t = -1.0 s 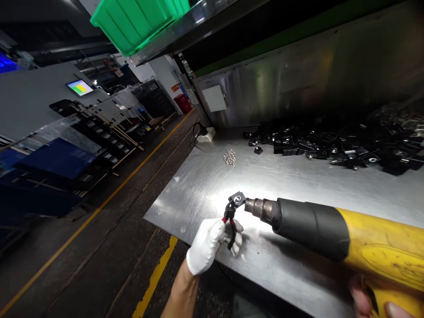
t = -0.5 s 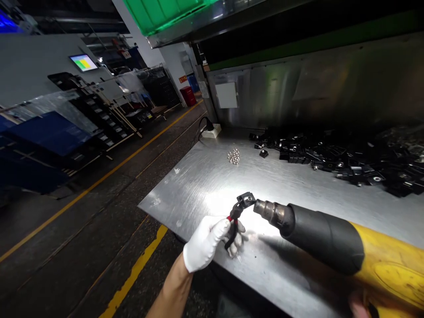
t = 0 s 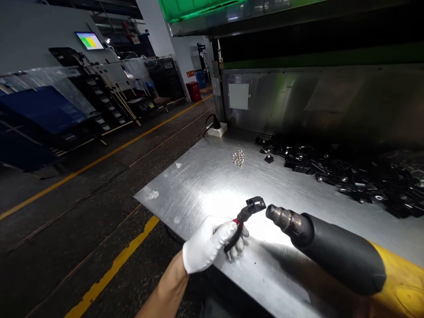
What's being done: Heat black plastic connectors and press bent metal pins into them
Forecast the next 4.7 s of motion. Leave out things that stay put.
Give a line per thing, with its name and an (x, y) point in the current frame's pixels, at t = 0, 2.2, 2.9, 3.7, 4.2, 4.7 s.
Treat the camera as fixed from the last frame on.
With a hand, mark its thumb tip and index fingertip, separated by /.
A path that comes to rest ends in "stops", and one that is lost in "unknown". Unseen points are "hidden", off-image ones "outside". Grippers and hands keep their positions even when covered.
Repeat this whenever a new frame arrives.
yellow and black heat gun: (368, 267) (373, 270) (374, 271) (376, 273) (386, 276) (384, 278)
red-handled pliers: (239, 220) (242, 223) (242, 223) (242, 223) (249, 228) (252, 228)
black plastic connector: (256, 204) (258, 207) (258, 207) (256, 204) (263, 206) (265, 206)
left hand: (237, 223)/(250, 238) (239, 228)/(251, 238) (240, 228)/(251, 238) (240, 229)/(248, 243) (246, 235)/(259, 241) (250, 235)/(263, 242)
right hand: (261, 213)/(262, 210) (269, 197)/(264, 200) unknown

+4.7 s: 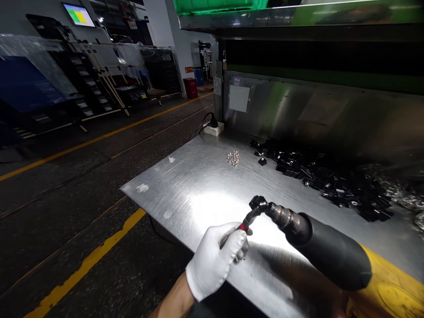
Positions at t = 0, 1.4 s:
left hand: (243, 231)/(254, 238) (246, 232)/(249, 248)
right hand: (256, 205)/(255, 218) (245, 202)/(242, 201)

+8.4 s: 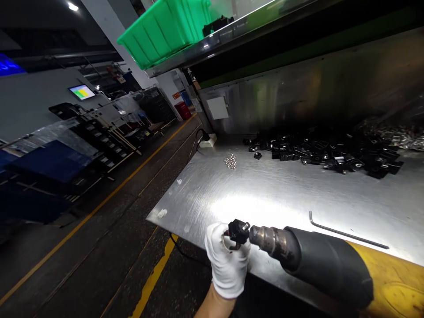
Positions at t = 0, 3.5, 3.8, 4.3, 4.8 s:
yellow and black heat gun: (358, 272) (199, 188) stops
red-handled pliers: (230, 238) (235, 234) (278, 241) (285, 281) (287, 284)
black plastic connector: (239, 231) (238, 209) (285, 217) (293, 256) (296, 259)
L-shaped metal hex key: (344, 234) (321, 223) (352, 223) (319, 244) (317, 249)
left hand: (242, 236)/(230, 228) (239, 238)/(247, 235) (276, 238)/(298, 259) (270, 269)/outside (275, 273)/outside
right hand: (307, 300)/(302, 259) (317, 226)/(321, 218) (351, 233)/(349, 239) (330, 260)/(310, 241) (331, 268)/(310, 246)

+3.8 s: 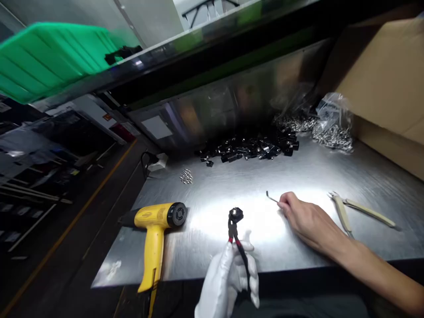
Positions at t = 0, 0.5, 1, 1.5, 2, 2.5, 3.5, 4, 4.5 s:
red-handled pliers: (234, 238) (251, 269) (253, 270) (254, 271) (255, 272) (257, 272) (255, 268) (256, 266) (259, 269)
black plastic connector: (236, 215) (253, 243) (256, 245) (256, 246) (257, 246) (256, 244) (261, 245) stops
L-shaped metal hex key: (274, 200) (257, 226) (256, 232) (259, 234) (256, 239) (256, 244) (265, 236) (267, 235) hidden
left hand: (231, 237)/(252, 245) (237, 265)/(272, 289) (242, 266)/(270, 292) (245, 268)/(269, 292) (247, 270)/(273, 297) (252, 269)/(274, 300) (255, 271)/(267, 296) (258, 271)/(268, 294) (259, 272)/(271, 292)
right hand: (280, 205)/(281, 210) (270, 233)/(259, 224) (271, 240)/(259, 229) (273, 247)/(261, 232) (273, 258)/(260, 235) (273, 268)/(261, 241) (277, 240)/(265, 229) (276, 234)/(267, 231) unknown

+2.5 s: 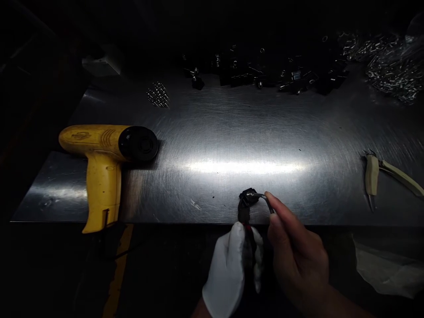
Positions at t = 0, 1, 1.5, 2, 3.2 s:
black plastic connector: (248, 197) (254, 198) (256, 197) (257, 198) (260, 199)
L-shaped metal hex key: (268, 202) (283, 193) (282, 185) hidden (297, 194)
left hand: (241, 222)/(261, 252) (244, 225)/(252, 246) (249, 226)/(254, 245) (250, 226)/(257, 242) (252, 227)/(259, 248)
right hand: (272, 226)/(268, 197) (295, 199)/(274, 182) (293, 191)/(276, 185) unknown

